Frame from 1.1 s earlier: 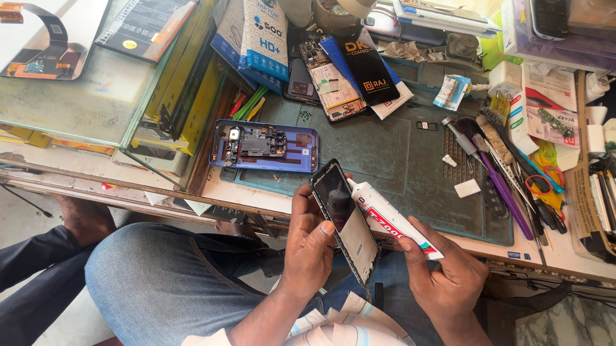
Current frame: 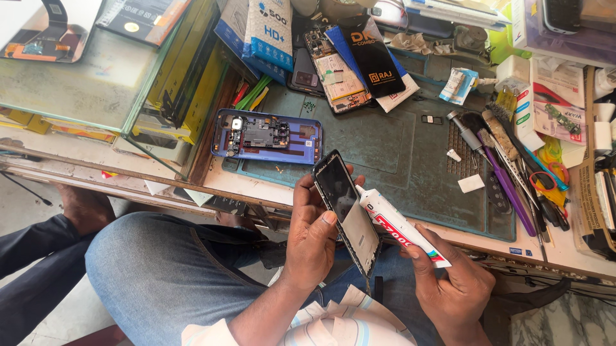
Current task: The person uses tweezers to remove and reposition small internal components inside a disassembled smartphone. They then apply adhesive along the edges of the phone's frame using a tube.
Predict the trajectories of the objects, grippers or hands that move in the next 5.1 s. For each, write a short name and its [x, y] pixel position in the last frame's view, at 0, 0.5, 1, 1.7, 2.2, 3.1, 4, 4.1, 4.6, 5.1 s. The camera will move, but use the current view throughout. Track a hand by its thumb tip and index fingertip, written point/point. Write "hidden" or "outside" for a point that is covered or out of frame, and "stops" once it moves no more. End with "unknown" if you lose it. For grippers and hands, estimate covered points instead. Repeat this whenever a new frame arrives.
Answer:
white and red T-7000 glue tube: [402, 228] [405, 236] [409, 243] [415, 252] [419, 258] [426, 266] [430, 273] [430, 273] [430, 275] [431, 278]
left hand: [333, 213]/[323, 168] [334, 213]/[324, 169] [334, 213]/[324, 169] [337, 212]/[326, 168] [338, 211]/[327, 167] [339, 209]/[329, 167] [339, 214]/[330, 168] [340, 216]/[331, 168] [341, 219]/[334, 170] [343, 225]/[334, 173]
right hand: [413, 247]/[424, 225] [415, 254]/[424, 232] [421, 261]/[428, 240] [425, 270]/[433, 250] [430, 274]/[438, 255] [436, 283]/[444, 264] [441, 288]/[448, 268] stops

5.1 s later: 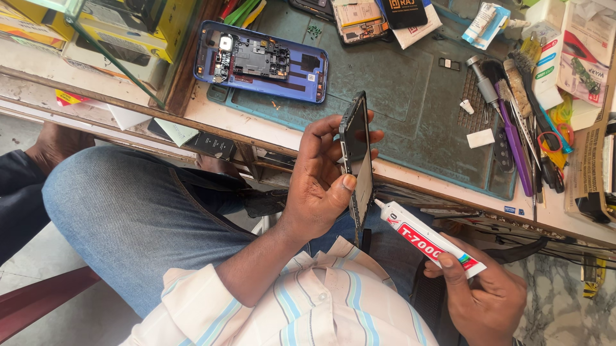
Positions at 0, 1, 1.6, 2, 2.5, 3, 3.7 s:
black and silver phone frame: [357, 161] hidden [351, 155] [350, 154] [349, 155] [348, 153] [333, 156]
white and red T-7000 glue tube: [430, 240] [431, 247] [430, 251] [429, 255] [428, 260] [429, 260] [479, 248]
right hand: [443, 253]/[446, 235] [446, 259]/[445, 244] [447, 265]/[444, 247] [447, 269]/[442, 251] [446, 274]/[442, 253] [451, 274]/[442, 254] [512, 264]/[482, 264]

